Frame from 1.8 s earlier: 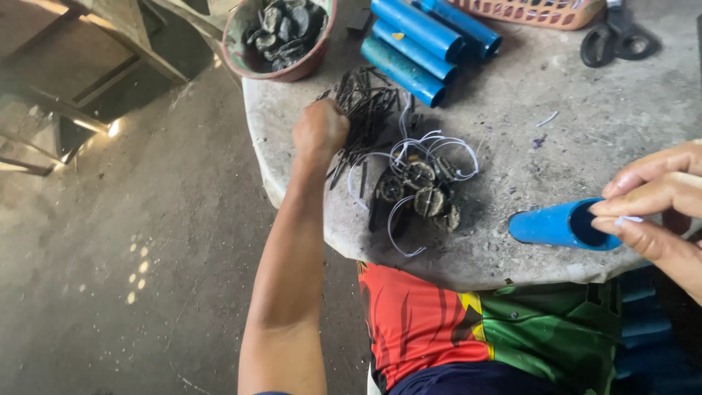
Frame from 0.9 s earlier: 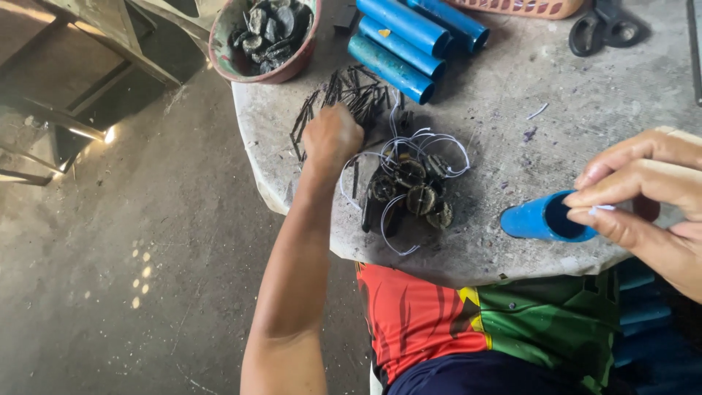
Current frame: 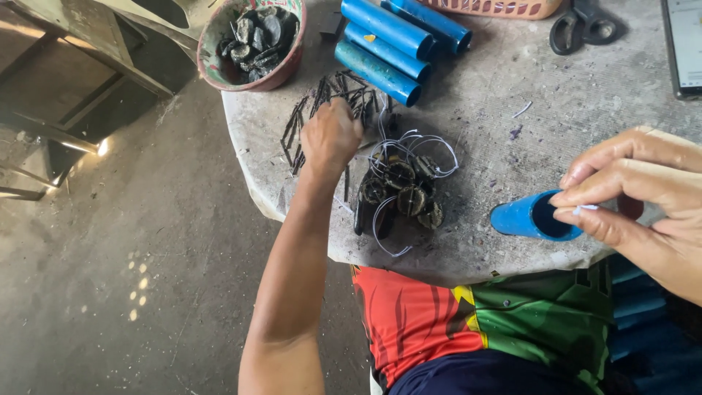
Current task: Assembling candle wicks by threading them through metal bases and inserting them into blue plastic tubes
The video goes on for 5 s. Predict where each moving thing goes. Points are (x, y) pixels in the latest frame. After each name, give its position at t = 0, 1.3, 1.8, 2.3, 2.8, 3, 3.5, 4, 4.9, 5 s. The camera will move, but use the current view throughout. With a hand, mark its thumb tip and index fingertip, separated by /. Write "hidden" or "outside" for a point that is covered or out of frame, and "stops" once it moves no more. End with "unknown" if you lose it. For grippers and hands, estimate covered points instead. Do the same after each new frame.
thin dark stick: hidden (535, 205) (561, 197) (569, 194) (560, 190) (557, 192) (551, 198) (545, 204) (571, 199) (571, 200)
white wick string: (585, 208) (597, 169) (612, 170) (622, 168) (611, 177) (610, 193) (607, 191) (558, 200) (563, 179) (561, 176)
left hand: (357, 121)/(346, 121) (527, 225)/(512, 214) (556, 206)/(539, 205) (569, 199)/(551, 203) (562, 192)/(543, 192) (563, 193)/(544, 193) (563, 197)/(535, 216) (519, 207)/(509, 242) (569, 245)/(554, 259) (565, 249)/(557, 262)
right hand: (568, 212)/(560, 201) (593, 165)/(571, 170) (616, 162)/(585, 170) (624, 163)/(590, 172) (607, 172)/(580, 164) (607, 186)/(579, 170) (598, 181)/(580, 179) (565, 223)/(574, 194) (586, 205)/(588, 165) (588, 205)/(590, 165)

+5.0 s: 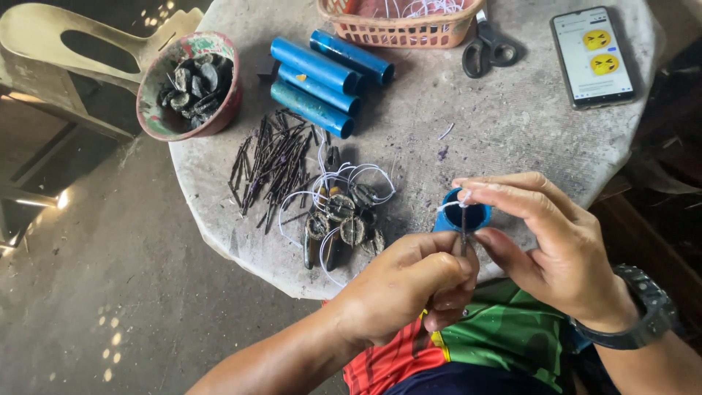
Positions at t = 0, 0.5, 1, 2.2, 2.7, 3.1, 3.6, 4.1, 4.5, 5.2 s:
blue plastic tube: (462, 213) (462, 213) (462, 213) (462, 213) (462, 213) (441, 215) (446, 222) (434, 263) (437, 270) (435, 274)
thin dark stick: (464, 225) (469, 221) (475, 217) (455, 219) (453, 232) (457, 235) (465, 229) (444, 279) (452, 302) (449, 305)
white wick string: (453, 203) (479, 193) (491, 179) (462, 185) (469, 207) (467, 214) (493, 232) (466, 284) (471, 323) (472, 325)
left hand: (465, 272)/(458, 285) (467, 275)/(454, 291) (486, 262)/(476, 283) (480, 272)/(448, 257) (454, 275)/(441, 180) (462, 278)/(454, 189) (472, 283)/(451, 193) (458, 327)/(418, 239) (441, 339)/(430, 348) (431, 353)/(431, 353)
right hand: (479, 228)/(473, 192) (486, 233)/(479, 178) (489, 221)/(472, 167) (461, 233)/(456, 182) (478, 223)/(455, 190) (458, 201)/(452, 198) (483, 223)/(480, 223) (455, 301)/(441, 236) (444, 317)/(446, 262) (441, 313)/(444, 267)

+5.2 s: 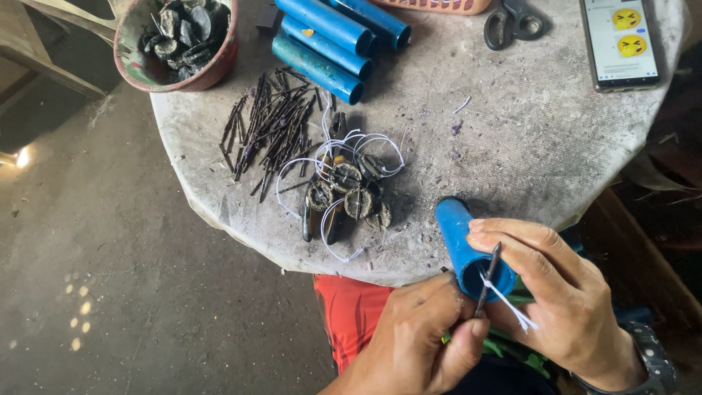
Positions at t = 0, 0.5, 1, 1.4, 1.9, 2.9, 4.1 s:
blue plastic tube: (469, 247) (586, 201) (495, 205) (502, 211) (497, 199) (508, 180) (502, 188)
thin dark stick: (487, 280) (512, 248) (541, 211) hidden hidden hidden hidden
round dark metal base: hidden (450, 243) (454, 228) (507, 211) (499, 196) (510, 177) (505, 184)
left hand: (479, 329)/(463, 329) (438, 280)/(409, 204) (486, 253)/(456, 185) (517, 243)/(496, 173) (474, 231)/(470, 175) (474, 204)/(474, 164) (468, 192)/(477, 168)
right hand: (473, 288)/(479, 240) (701, 199)/(650, 146) (505, 233)/(491, 237) (536, 249)/(516, 172) (498, 229)/(489, 166) (532, 208)/(518, 143) (508, 223)/(499, 155)

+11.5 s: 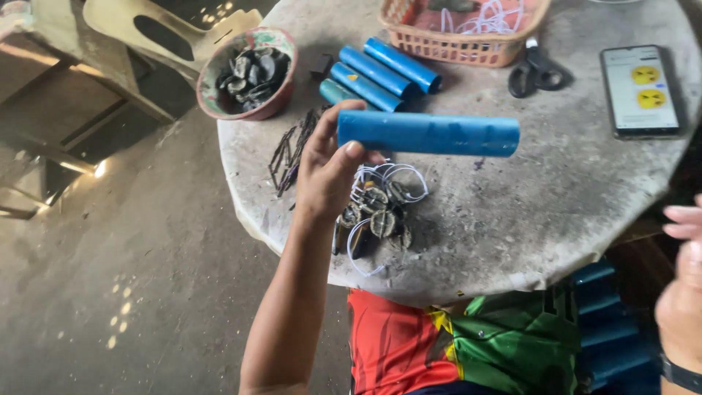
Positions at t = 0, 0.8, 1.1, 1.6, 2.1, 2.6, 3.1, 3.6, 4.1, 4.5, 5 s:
blue plastic tube: (428, 134) (492, 220) (501, 221) (512, 215) (510, 221) stops
round dark metal base: hidden hidden hidden hidden hidden (382, 221) (428, 191) (500, 139) (508, 88) (499, 117) (479, 132)
white wick string: hidden hidden hidden hidden hidden hidden (482, 210) (522, 176) (579, 156) (550, 154) (526, 168)
left hand: (359, 147)/(359, 106) (419, 185)/(410, 133) (379, 214)/(375, 185) (390, 221)/(394, 195) (401, 215)/(394, 184) (393, 244)/(384, 204) (438, 233)/(436, 164) (499, 193)/(522, 104) (475, 181)/(491, 94) (420, 211)/(423, 139) (443, 199)/(457, 122)
right hand: (700, 241)/(693, 204) (483, 256)/(497, 228) (486, 259)/(506, 228) (492, 259)/(518, 214) (537, 264)/(564, 209) (555, 261)/(582, 212) (503, 235)/(504, 198) (517, 187)/(519, 178) (594, 175)/(581, 173) (565, 146)/(571, 149) (558, 180)/(562, 181)

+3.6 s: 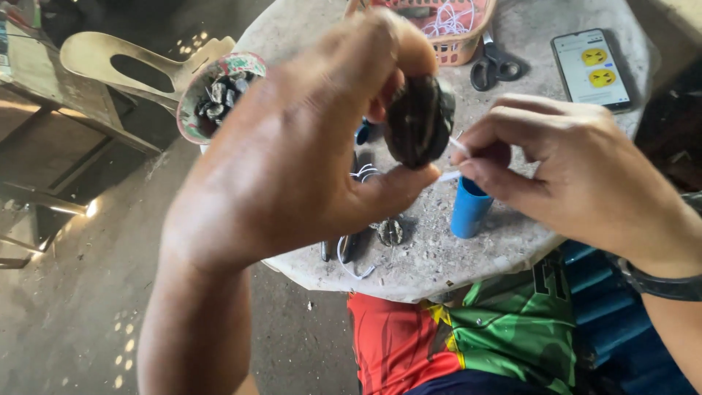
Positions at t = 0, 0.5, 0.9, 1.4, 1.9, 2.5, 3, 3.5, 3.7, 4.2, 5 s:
blue plastic tube: (472, 206) (472, 206) (472, 206) (472, 206) (472, 206) (472, 206) (472, 206) (472, 206) (472, 206) (467, 217) (494, 186)
round dark metal base: (418, 121) (420, 77) (424, 104) (413, 120) (409, 120) (386, 129) (426, 168) (412, 163) (443, 184) (491, 197) (465, 185)
white wick string: (456, 154) (507, 130) (487, 133) (472, 149) (476, 170) (464, 185) (476, 194) (438, 182) (456, 199) hidden hidden
left hand: (431, 170)/(424, 88) (412, 163)/(403, 83) (374, 198)/(360, 131) (395, 185)/(391, 112) (386, 189)/(384, 117) (367, 192)/(367, 115) (396, 202)/(410, 121) (395, 194)/(415, 116) (425, 231)/(441, 131) (484, 233)/(480, 177) (468, 223)/(459, 165)
right hand: (463, 167)/(464, 158) (534, 148)/(525, 148) (510, 126)/(516, 128) (511, 158)/(514, 159) (494, 160)/(503, 161) (486, 173)/(481, 167) (502, 195)/(506, 177) (509, 174)/(500, 158) (503, 194)/(497, 152) (474, 228)/(508, 162) (484, 215)/(479, 192)

